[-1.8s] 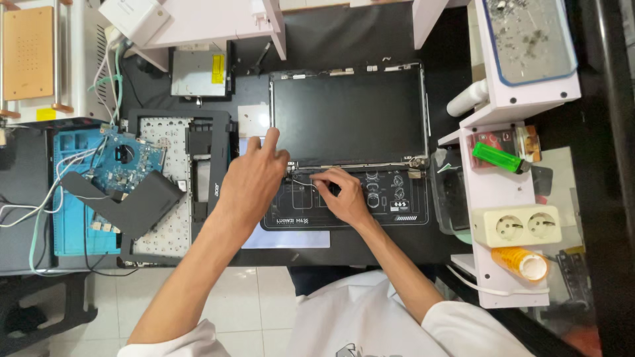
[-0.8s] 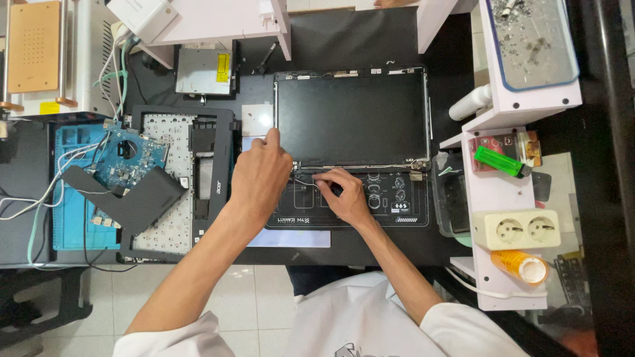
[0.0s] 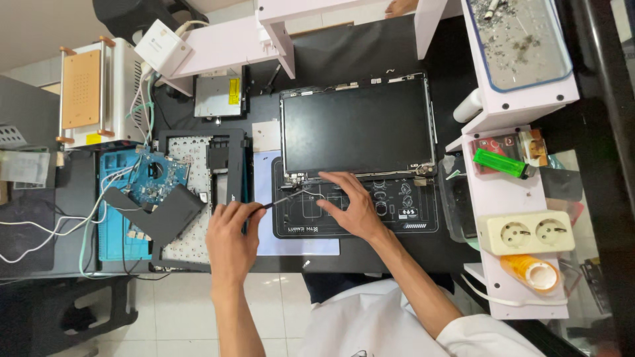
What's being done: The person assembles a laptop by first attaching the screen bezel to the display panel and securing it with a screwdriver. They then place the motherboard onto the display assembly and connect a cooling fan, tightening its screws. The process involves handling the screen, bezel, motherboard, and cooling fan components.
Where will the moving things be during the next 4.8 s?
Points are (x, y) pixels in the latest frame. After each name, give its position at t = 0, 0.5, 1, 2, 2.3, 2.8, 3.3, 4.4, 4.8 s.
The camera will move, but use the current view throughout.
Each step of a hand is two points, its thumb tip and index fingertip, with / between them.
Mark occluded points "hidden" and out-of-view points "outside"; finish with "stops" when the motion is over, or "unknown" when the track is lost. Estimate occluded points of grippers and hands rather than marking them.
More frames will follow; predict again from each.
black-handled screwdriver: (278, 201) (284, 221) (281, 230) (268, 220) (231, 211) (240, 204) (243, 167) (282, 221) (286, 220)
left hand: (262, 209)/(259, 207) (274, 225)/(270, 223) (270, 232)/(268, 234) (259, 228)/(256, 225) (222, 228)/(224, 227) (235, 221)/(235, 219) (241, 181)/(239, 180) (267, 235)/(267, 232) (270, 235)/(270, 232)
right hand: (320, 203)/(322, 177) (322, 214)/(317, 203) (319, 221)/(314, 208) (311, 205)/(307, 187) (324, 171)/(321, 165) (320, 176)/(318, 169) (326, 175)/(322, 171) (328, 187)/(325, 182) (331, 185)/(328, 181)

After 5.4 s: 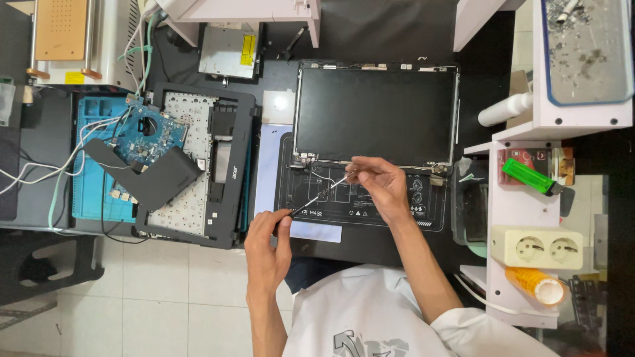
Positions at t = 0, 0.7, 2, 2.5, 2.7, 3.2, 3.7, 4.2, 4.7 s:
black-handled screwdriver: (306, 205) (315, 200) (328, 198) (337, 191) (329, 187) (304, 174) (272, 149) (277, 146) (279, 146)
left hand: (287, 217)/(287, 214) (295, 208)/(296, 206) (309, 206)/(309, 203) (319, 203)/(319, 195) (313, 200)/(312, 191) (285, 190)/(285, 180) (253, 167)/(262, 153) (259, 165)/(268, 152) (274, 165)/(275, 154)
right hand: (361, 174)/(355, 162) (371, 174)/(370, 168) (384, 182)/(394, 179) (382, 171)/(387, 168) (373, 172)/(377, 166) (348, 179)/(357, 154) (329, 174)/(327, 165) stops

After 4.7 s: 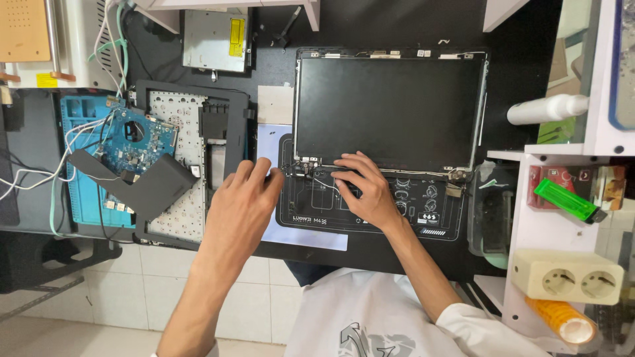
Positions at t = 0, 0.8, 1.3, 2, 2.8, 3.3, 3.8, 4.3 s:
black-handled screwdriver: (272, 174) hidden hidden hidden (259, 217) (238, 228) stops
black Acer screen bezel: (235, 149) (235, 149) (235, 149) (235, 149) (235, 149) (235, 149) (234, 179) (226, 179)
left hand: (268, 190)/(269, 177) (273, 182)/(273, 175) (274, 182)/(277, 170) (279, 176)/(277, 174) (265, 222)/(261, 225) (255, 226)/(235, 220) (240, 222)/(213, 210) (222, 224)/(195, 211)
right hand: (337, 182)/(335, 175) (338, 182)/(336, 176) (339, 182)/(336, 176) (342, 184)/(338, 179) (421, 219)/(405, 220) (412, 210)/(396, 209) (333, 193)/(329, 184) (229, 162)/(229, 149)

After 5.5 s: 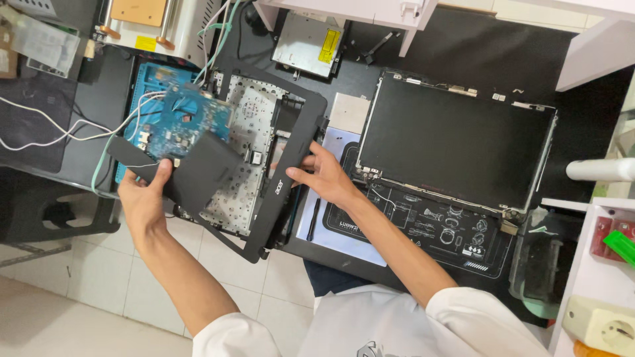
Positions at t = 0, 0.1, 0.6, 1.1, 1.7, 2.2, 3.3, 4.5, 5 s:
black Acer screen bezel: (284, 178) (283, 180) (340, 181) (412, 188) (413, 205) (428, 196) (434, 181) (435, 189) (433, 191)
blue motherboard with black plastic cover: (184, 142) (165, 141) (127, 162) (211, 156) stops
left hand: (168, 163)/(156, 156) (150, 167)/(140, 159) (122, 192)/(127, 183) (206, 173)/(185, 173) (281, 202)/(291, 193) (358, 153)/(362, 143) (381, 132)/(377, 125) (381, 151)/(376, 135) (379, 145)/(373, 132)
right hand: (289, 170)/(285, 148) (289, 173)/(285, 150) (353, 170)/(353, 148) (437, 184)/(442, 162) (441, 211)/(449, 195) (518, 222)/(532, 203) (534, 216)/(538, 204) (538, 226)/(547, 213) (535, 216)/(554, 201)

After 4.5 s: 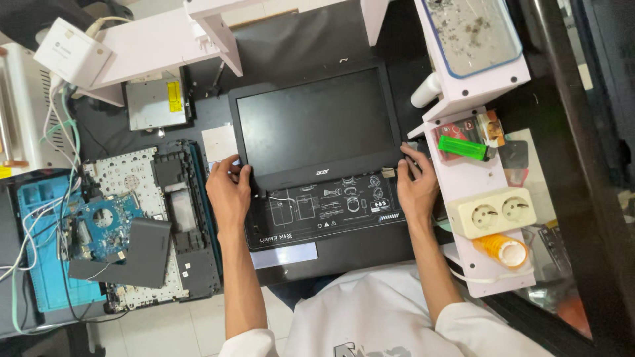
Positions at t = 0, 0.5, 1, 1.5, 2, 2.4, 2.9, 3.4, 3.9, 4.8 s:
black Acer screen bezel: (322, 172) (320, 172) (320, 167) (320, 168) (318, 171) (313, 176) (304, 188) (305, 184) (313, 172) (350, 155)
laptop display panel with hinges: (314, 126) (314, 126) (314, 126) (311, 123) (307, 123) (304, 137) (299, 159) (304, 159) (320, 152) (349, 142)
left hand: (248, 166)/(237, 156) (244, 162)/(235, 154) (247, 129)/(230, 123) (235, 115)/(229, 116) (214, 114)/(223, 114) (195, 149)/(207, 148) (175, 172)/(190, 165) (193, 175)/(193, 166) (247, 156)/(235, 164) (348, 127)/(327, 133)
right hand: (403, 161)/(404, 148) (392, 156)/(398, 137) (369, 138)/(395, 111) (365, 109)/(388, 79) (390, 85)/(398, 72) (411, 65)/(400, 64) (426, 91)/(416, 95) (429, 97)/(416, 100) (429, 99)/(417, 103) (428, 100)/(413, 106)

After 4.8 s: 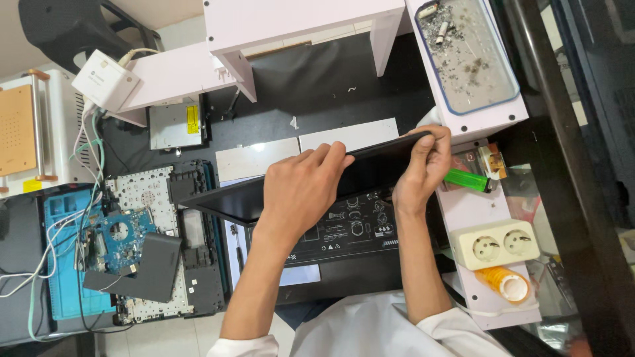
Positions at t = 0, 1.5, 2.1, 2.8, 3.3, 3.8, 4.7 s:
black Acer screen bezel: (352, 183) (331, 199) (329, 204) (324, 210) (337, 202) (346, 190) (218, 222)
laptop display panel with hinges: (352, 171) (267, 196) (276, 208) (283, 215) (313, 206) (329, 194) (228, 218)
left hand: (350, 158)/(331, 163) (151, 209)/(162, 206) (167, 233)/(179, 210) (206, 226)/(195, 224) (305, 208)/(279, 219) (320, 194)/(288, 206) (368, 188)/(346, 190)
right hand: (427, 135)/(414, 139) (404, 157)/(409, 136) (386, 163)/(397, 150) (377, 176)/(384, 163) (373, 181)/(378, 169) (382, 182)/(388, 161) (390, 192)/(384, 172)

